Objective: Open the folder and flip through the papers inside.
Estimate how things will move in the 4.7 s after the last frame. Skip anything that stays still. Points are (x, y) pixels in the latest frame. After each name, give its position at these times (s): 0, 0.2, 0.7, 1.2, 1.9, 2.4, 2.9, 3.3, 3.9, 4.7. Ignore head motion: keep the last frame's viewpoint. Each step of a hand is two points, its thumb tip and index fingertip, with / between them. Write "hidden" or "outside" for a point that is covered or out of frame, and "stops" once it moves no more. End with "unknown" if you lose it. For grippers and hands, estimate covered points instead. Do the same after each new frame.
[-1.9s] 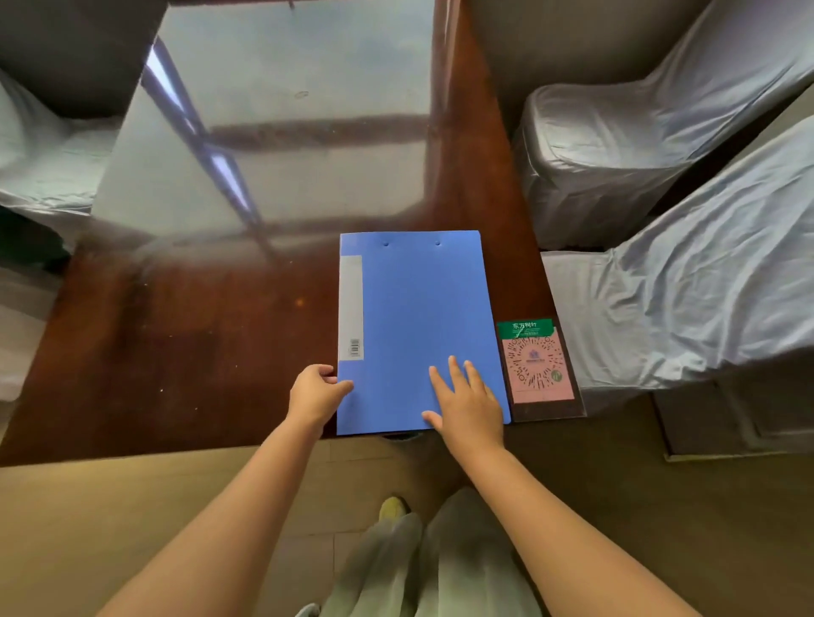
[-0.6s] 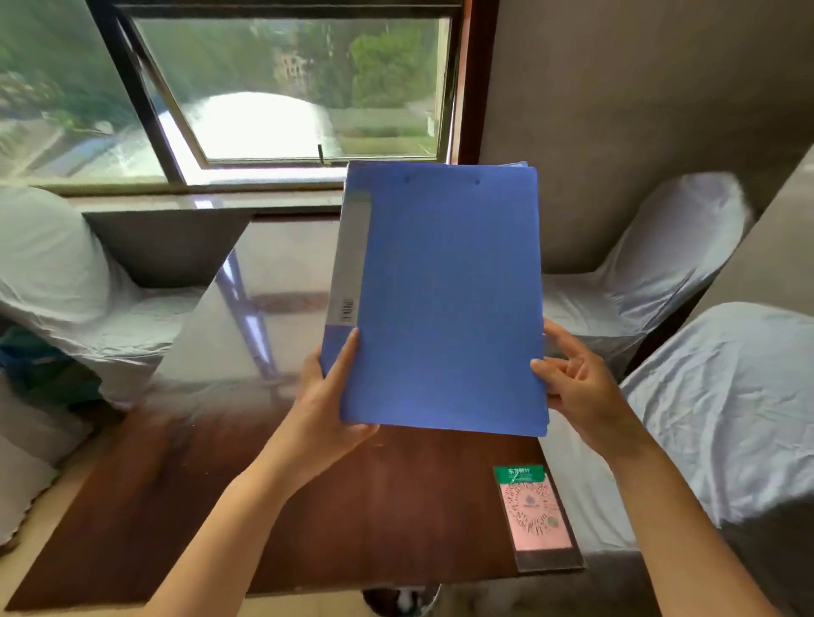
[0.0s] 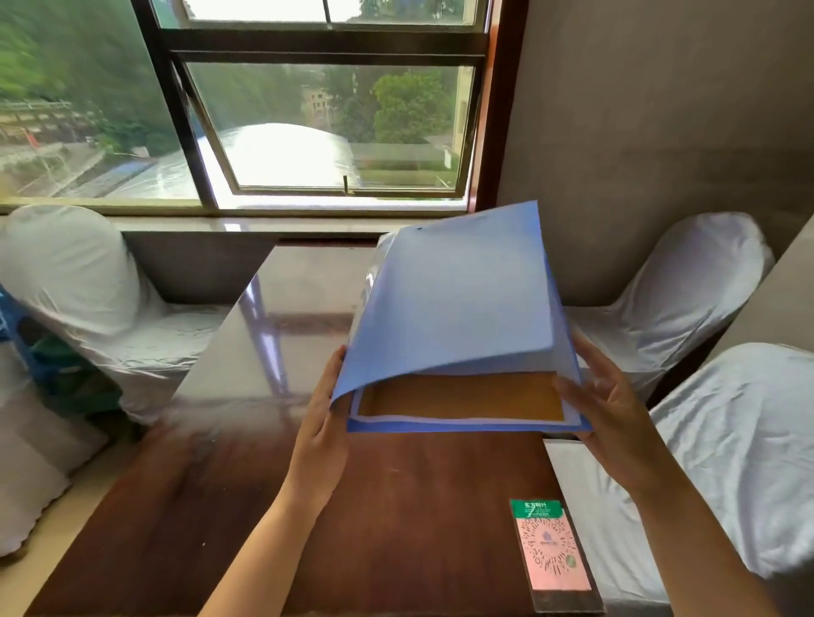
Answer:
blue folder: (458, 324) (379, 300) (371, 293) (361, 303) (367, 313) (364, 309) (375, 307) (373, 312) (364, 320) (378, 319)
orange-bordered menu sheet: (460, 394) (481, 304) (486, 290) (462, 292) (434, 275) (352, 296) (323, 300) (324, 306) (310, 316) hidden
orange-bordered menu sheet: hidden hidden hidden (552, 279) (510, 306) (497, 314) (497, 313) (500, 314) (487, 308) (331, 312)
menu sheet with drink photos and a blank side: hidden hidden hidden hidden hidden hidden hidden hidden (485, 425) (513, 328)
left hand: (360, 381)/(354, 348) (322, 353)/(335, 361) (348, 408)/(336, 374) (349, 413)/(338, 393) (357, 423)/(355, 403) (362, 424)/(358, 392) (360, 427)/(355, 399) (358, 433)/(352, 405) (351, 439)/(348, 412) (367, 459)/(352, 422)
right hand: (553, 381)/(556, 329) (566, 388)/(583, 333) (570, 391)/(587, 334) (550, 380)/(553, 334) (420, 350)/(485, 279) (370, 354)/(378, 284) (579, 419)/(576, 357) (583, 401)/(584, 393) (509, 391)/(508, 400) (487, 368)/(506, 315)

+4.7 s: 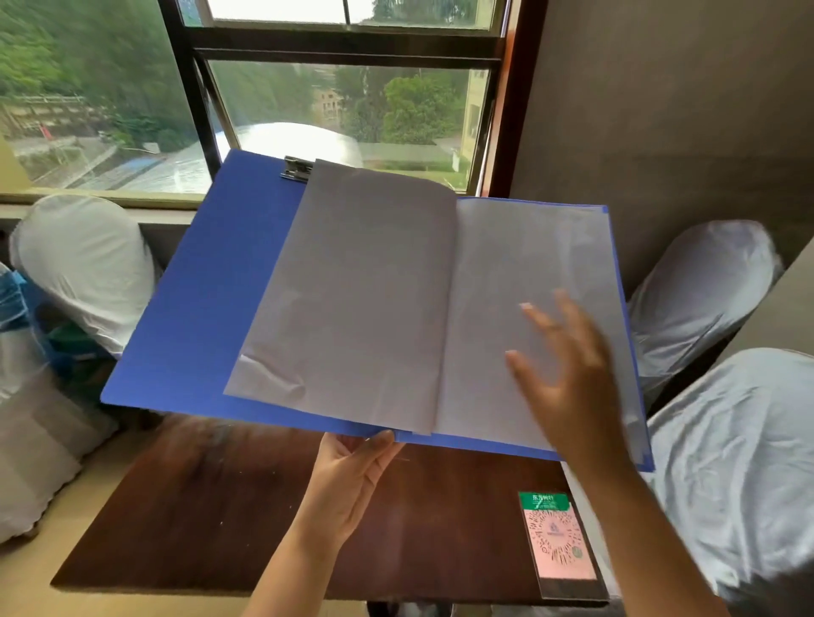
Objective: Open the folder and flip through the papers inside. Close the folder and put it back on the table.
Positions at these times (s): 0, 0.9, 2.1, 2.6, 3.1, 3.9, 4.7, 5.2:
blue folder: (401, 308) (390, 316) (400, 325) (394, 321) (389, 324) (421, 323) (482, 340) (467, 352)
orange-bordered menu sheet: (359, 299) (340, 306) (284, 374) hidden hidden hidden hidden hidden
menu sheet with drink photos and a blank side: (532, 318) (514, 322) (402, 282) (364, 308) (347, 316) (367, 278) hidden hidden
left hand: (390, 438)/(376, 404) (366, 437)/(358, 403) (389, 441)/(374, 395) (398, 440)/(381, 392) (377, 439)/(364, 394) (370, 430)/(380, 407) (359, 399)/(383, 398) (364, 407)/(375, 398)
right hand: (508, 355)/(527, 305) (601, 406)/(601, 400) (425, 381)/(452, 318) (418, 396)/(420, 354) (603, 388)/(602, 353) (613, 408)/(618, 365) (631, 363)/(586, 341) (558, 413)/(554, 400)

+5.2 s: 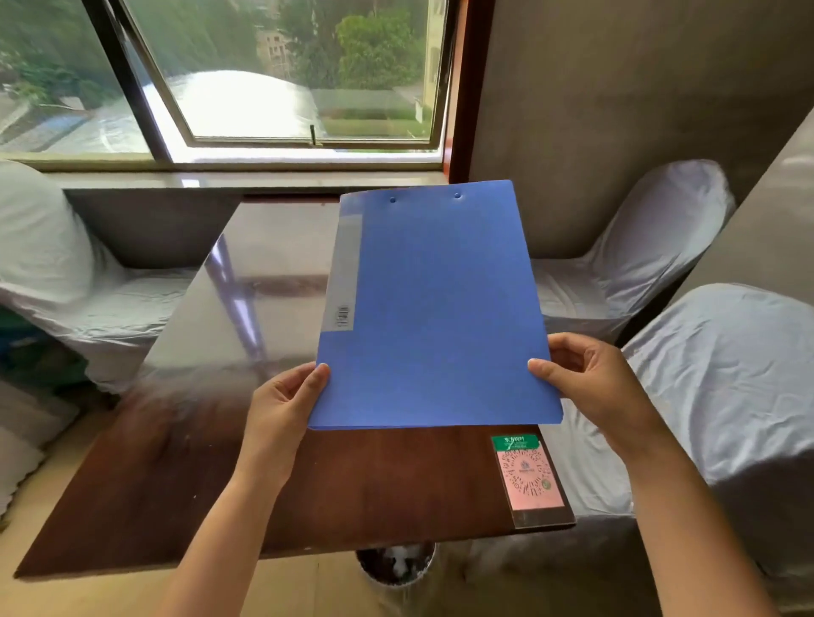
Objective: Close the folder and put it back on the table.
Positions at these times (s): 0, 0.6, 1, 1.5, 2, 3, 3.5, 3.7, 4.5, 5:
blue folder: (432, 305) (410, 426) (408, 431) (410, 431) (419, 438) stops
left hand: (326, 371)/(338, 361) (338, 484)/(348, 469) (340, 492)/(339, 481) (364, 554)/(369, 504) (368, 560)/(378, 517) (372, 562)/(384, 519) stops
right hand: (526, 360)/(523, 347) (478, 469)/(484, 466) (471, 478)/(483, 477) (472, 542)/(471, 498) (493, 542)/(486, 502) (498, 538)/(491, 501) (501, 539)/(494, 502) (500, 537)/(493, 501) (497, 532)/(487, 490) (499, 534)/(487, 492)

